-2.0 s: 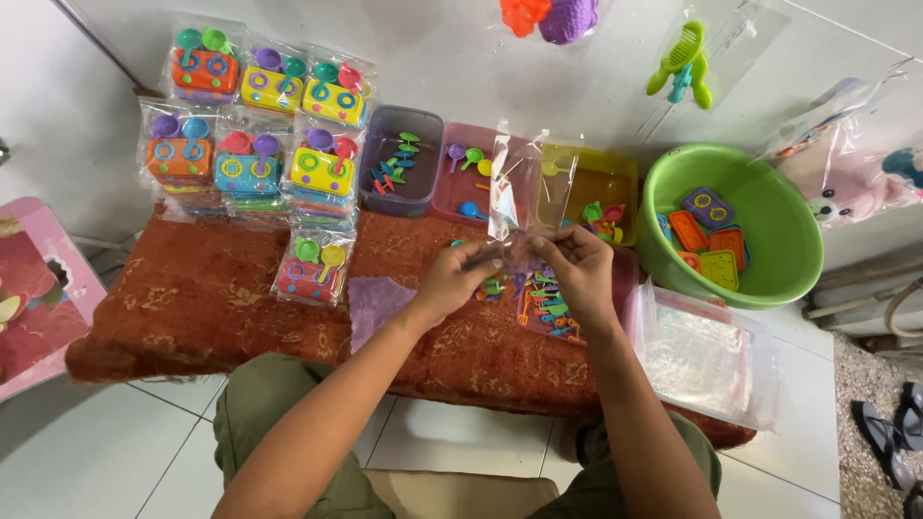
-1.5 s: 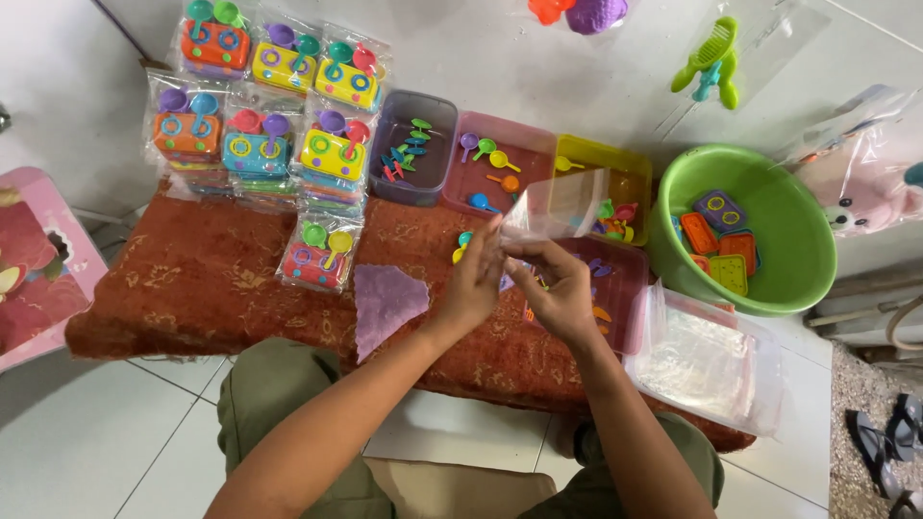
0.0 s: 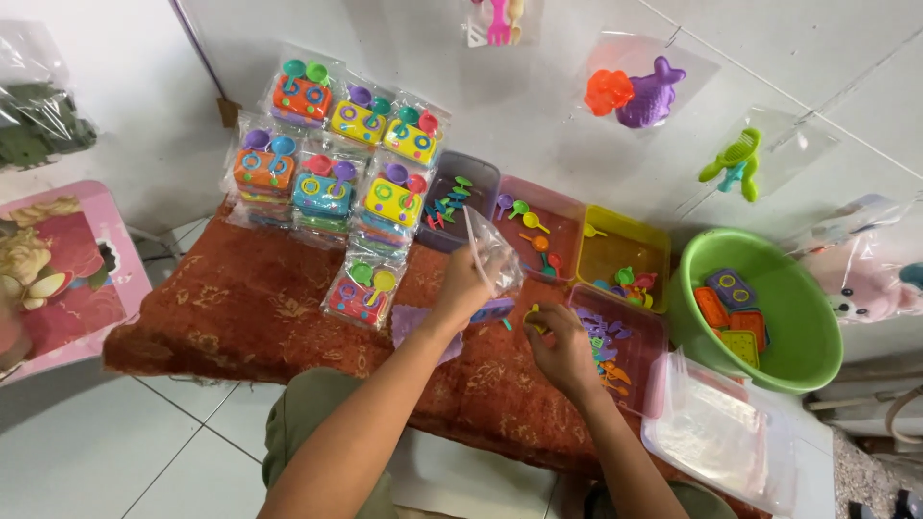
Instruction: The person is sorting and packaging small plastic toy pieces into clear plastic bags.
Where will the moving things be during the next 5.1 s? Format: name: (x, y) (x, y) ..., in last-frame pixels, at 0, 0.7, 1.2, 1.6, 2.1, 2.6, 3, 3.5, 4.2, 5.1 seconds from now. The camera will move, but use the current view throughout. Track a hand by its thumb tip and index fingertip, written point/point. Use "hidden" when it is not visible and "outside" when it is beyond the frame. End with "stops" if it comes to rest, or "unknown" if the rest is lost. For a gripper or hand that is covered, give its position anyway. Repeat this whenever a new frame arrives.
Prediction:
clear plastic bag: (492, 259) (550, 319) (550, 317) (557, 322) (569, 320) (550, 333) (555, 339) (554, 343) (554, 339) (568, 320)
purple toy stove: (492, 308) (518, 372) (523, 371) (523, 372) (548, 351) (520, 379) (520, 380) (524, 378) (524, 372) (528, 352)
yellow toy pan: (537, 317) (618, 291) (648, 283) (635, 283) (605, 297) (615, 295) (597, 304) (592, 320) (589, 317) (550, 338)
left hand: (511, 251)/(508, 259) (550, 318)/(553, 313) (557, 326)/(554, 328) (558, 336)/(554, 333) (564, 331)/(571, 318) (558, 335)/(561, 326) (558, 338)/(561, 327) (564, 340)/(566, 328) (562, 333)/(563, 323) (558, 355)/(564, 307)
right hand: (524, 327)/(525, 321) (603, 299)/(606, 294) (624, 298)/(644, 278) (604, 299)/(632, 276) (597, 302)/(602, 298) (601, 309)/(611, 298) (592, 310)/(602, 303) (594, 308)/(597, 303) (581, 314)/(596, 301) (602, 308)/(604, 306)

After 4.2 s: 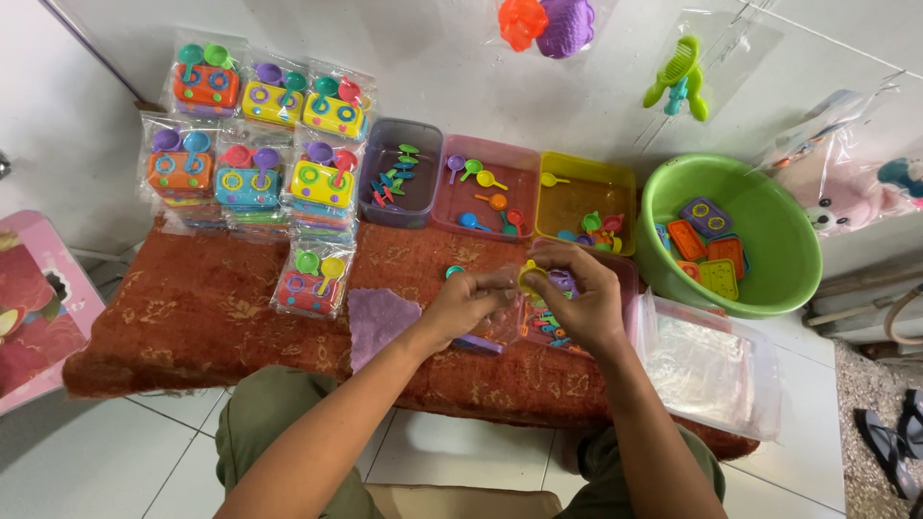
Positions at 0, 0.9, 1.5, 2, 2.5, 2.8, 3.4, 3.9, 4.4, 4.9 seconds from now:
clear plastic bag: (502, 306) (513, 284) (504, 261) (401, 182) (419, 189) (484, 192) (532, 266) (525, 296) (523, 300) (536, 290)
purple toy stove: (479, 343) (484, 321) (487, 308) (447, 258) (440, 267) (457, 284) (479, 333) (485, 357) (485, 364) (491, 356)
yellow toy pan: (529, 278) (503, 304) (497, 280) (437, 226) (438, 228) (470, 250) (502, 311) (511, 339) (508, 345) (513, 334)
teal toy pan: (453, 271) (453, 271) hidden hidden (444, 297) (503, 276) (649, 207) (567, 261) (546, 268) (539, 288)
left hand: (512, 297)/(516, 286) (512, 320)/(515, 269) (493, 296)/(492, 258) (456, 244)/(439, 235) (449, 249)/(443, 236) (467, 271)/(467, 252) (502, 292)/(501, 299) (516, 327)/(516, 313) (515, 326)/(519, 319) (506, 311)/(517, 314)
right hand: (521, 277)/(534, 261) (538, 268)/(540, 265) (560, 257)/(588, 221) (466, 291)/(466, 281) (441, 303)/(452, 307) (513, 277)/(513, 267) (650, 222)/(656, 198) (561, 263)/(568, 255) (557, 269)/(557, 256) (557, 255)/(598, 206)

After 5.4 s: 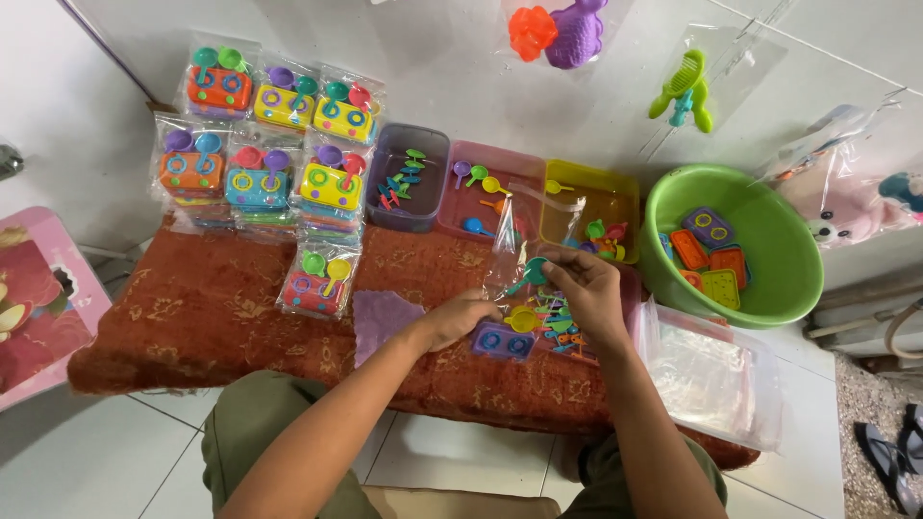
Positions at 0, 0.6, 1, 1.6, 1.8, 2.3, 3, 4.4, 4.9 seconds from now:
clear plastic bag: (525, 267) (523, 262) (525, 258) (529, 252) (531, 250) (496, 228) (508, 225) (512, 229) (507, 264)
purple toy stove: (503, 342) (502, 339) (502, 334) (502, 328) (505, 330) (500, 304) (504, 306) (504, 291) (503, 286)
yellow toy pan: (522, 319) (523, 315) (524, 312) (523, 309) (526, 306) (510, 276) (513, 281) (516, 276) (514, 273)
teal toy pan: (535, 271) (516, 291) (515, 291) (505, 295) (506, 293) (484, 265) stops
left hand: (496, 317)/(502, 319) (506, 311)/(504, 314) (496, 324)/(499, 318) (500, 310)/(506, 302) (514, 330)/(518, 300) (493, 281)/(498, 273) (500, 279)/(500, 277) (486, 256)/(488, 247) (481, 259)/(481, 243)
right hand: (543, 264)/(542, 256) (531, 273)/(535, 264) (525, 281)/(529, 276) (513, 289)/(519, 282) (520, 277)/(527, 271) (529, 285)/(529, 265) (527, 273)/(532, 268) (537, 262)/(546, 249) (534, 263)/(543, 252)

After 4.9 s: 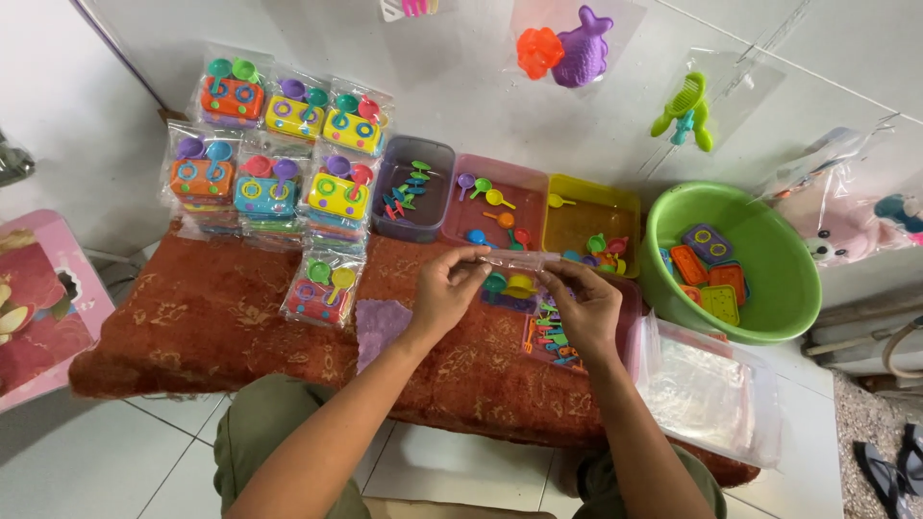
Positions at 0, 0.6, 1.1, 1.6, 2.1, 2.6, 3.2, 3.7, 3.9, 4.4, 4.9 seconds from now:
clear plastic bag: (512, 277) (511, 278) (515, 293) (509, 269) (430, 224) (325, 275) (305, 275) (318, 278) stops
purple toy stove: (508, 298) (508, 295) (514, 318) (505, 296) (431, 250) (322, 294) (289, 298) (315, 290) stops
yellow toy pan: (519, 285) (515, 283) (521, 296) (516, 263) (434, 216) (330, 264) stops
teal toy pan: (495, 283) (491, 282) (497, 296) (489, 255) (407, 207) (309, 254) (301, 262) (310, 255) stops
purple cloth: (379, 330) (379, 330) (379, 330) (379, 330) (379, 330) (379, 330) (379, 330) (402, 350) (445, 329) (491, 302) (499, 286)
orange toy stove: (689, 294) (689, 294) (689, 294) (689, 294) (689, 294) (689, 294) (689, 294) (689, 294) (690, 287) (691, 275) (710, 270)
left hand: (487, 271)/(486, 255) (486, 269)/(487, 263) (505, 285)/(491, 239) (501, 284)/(494, 257) (416, 241)/(393, 203) (300, 281)/(303, 264) (353, 283)/(357, 259) (421, 337)/(408, 325) (440, 319)/(448, 291) (483, 287)/(478, 279) (483, 251)/(483, 256)
right hand: (539, 276)/(548, 266) (527, 279)/(536, 273) (539, 282)/(548, 273) (542, 278)/(557, 246) (553, 283)/(569, 246) (566, 276)/(575, 247) (563, 277)/(573, 248) (563, 280)/(574, 253) (642, 234)/(653, 217) (669, 289)/(680, 275) (699, 268)/(713, 270)

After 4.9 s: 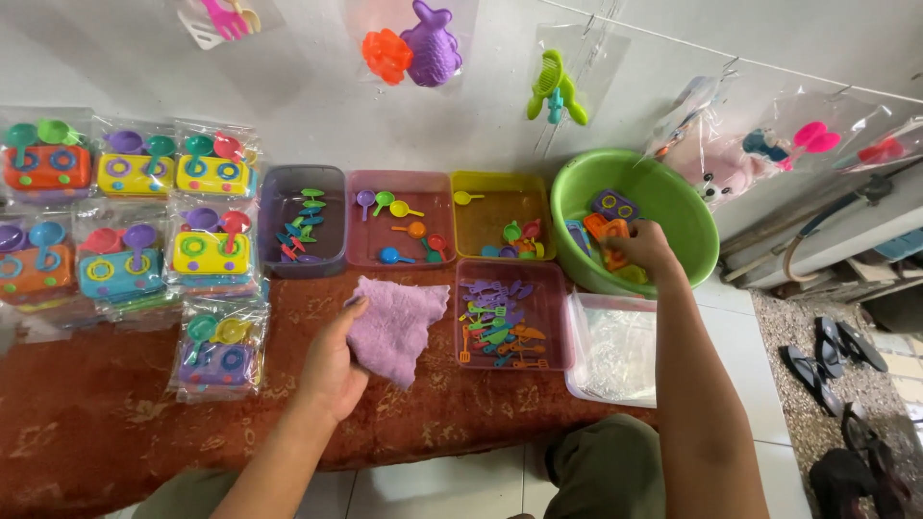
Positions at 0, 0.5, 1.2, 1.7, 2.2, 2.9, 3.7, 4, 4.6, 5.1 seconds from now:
purple cloth: (397, 326) (405, 320) (455, 306) (446, 295) (468, 286) (438, 317) (436, 327) (431, 310) (426, 312) (444, 367)
orange toy stove: (616, 245) (422, 324) (422, 316) (406, 311) (382, 310) (402, 328) (396, 320) (407, 332) stops
left hand: (370, 294)/(377, 297) (433, 310)/(423, 319) (455, 354)/(409, 273) (436, 329)/(384, 275) (398, 313)/(392, 323) (411, 309)/(396, 306) (393, 295)/(391, 307) (403, 304)/(405, 306) (402, 311)/(407, 303) (409, 312)/(414, 298)
right hand: (606, 245)/(619, 244) (417, 309)/(409, 281) (434, 317)/(442, 307) (444, 296)/(466, 293) (456, 296)/(471, 305) (452, 295)/(452, 297) (436, 317)/(444, 308) (424, 316)/(425, 309) (427, 324)/(417, 318) (424, 318)/(423, 308)

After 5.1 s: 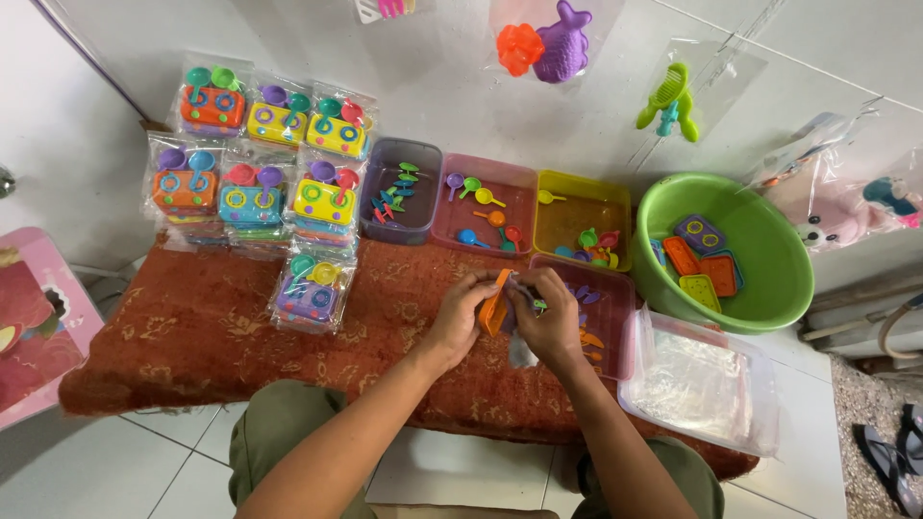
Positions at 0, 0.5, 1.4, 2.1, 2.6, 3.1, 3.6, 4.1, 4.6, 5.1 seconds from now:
purple cloth: (522, 339) (522, 344) (528, 354) (507, 339) (503, 351) (502, 354) (499, 354) (508, 357) (498, 346) (480, 351)
left hand: (497, 282)/(500, 272) (497, 285)/(503, 274) (500, 284)/(506, 274) (492, 277)/(505, 274) (490, 280)/(501, 272) (481, 275)/(497, 270) (478, 274)/(490, 265) (494, 280)/(509, 273) (480, 278)/(497, 260) (476, 276)/(494, 264)
right hand: (509, 290)/(511, 280) (507, 296)/(505, 289) (510, 289)/(507, 286) (501, 291)/(497, 290) (494, 299)/(489, 295) (494, 305)/(491, 299) (492, 303)/(490, 302) (502, 292)/(497, 293) (495, 296)/(495, 294) (483, 307)/(482, 307)

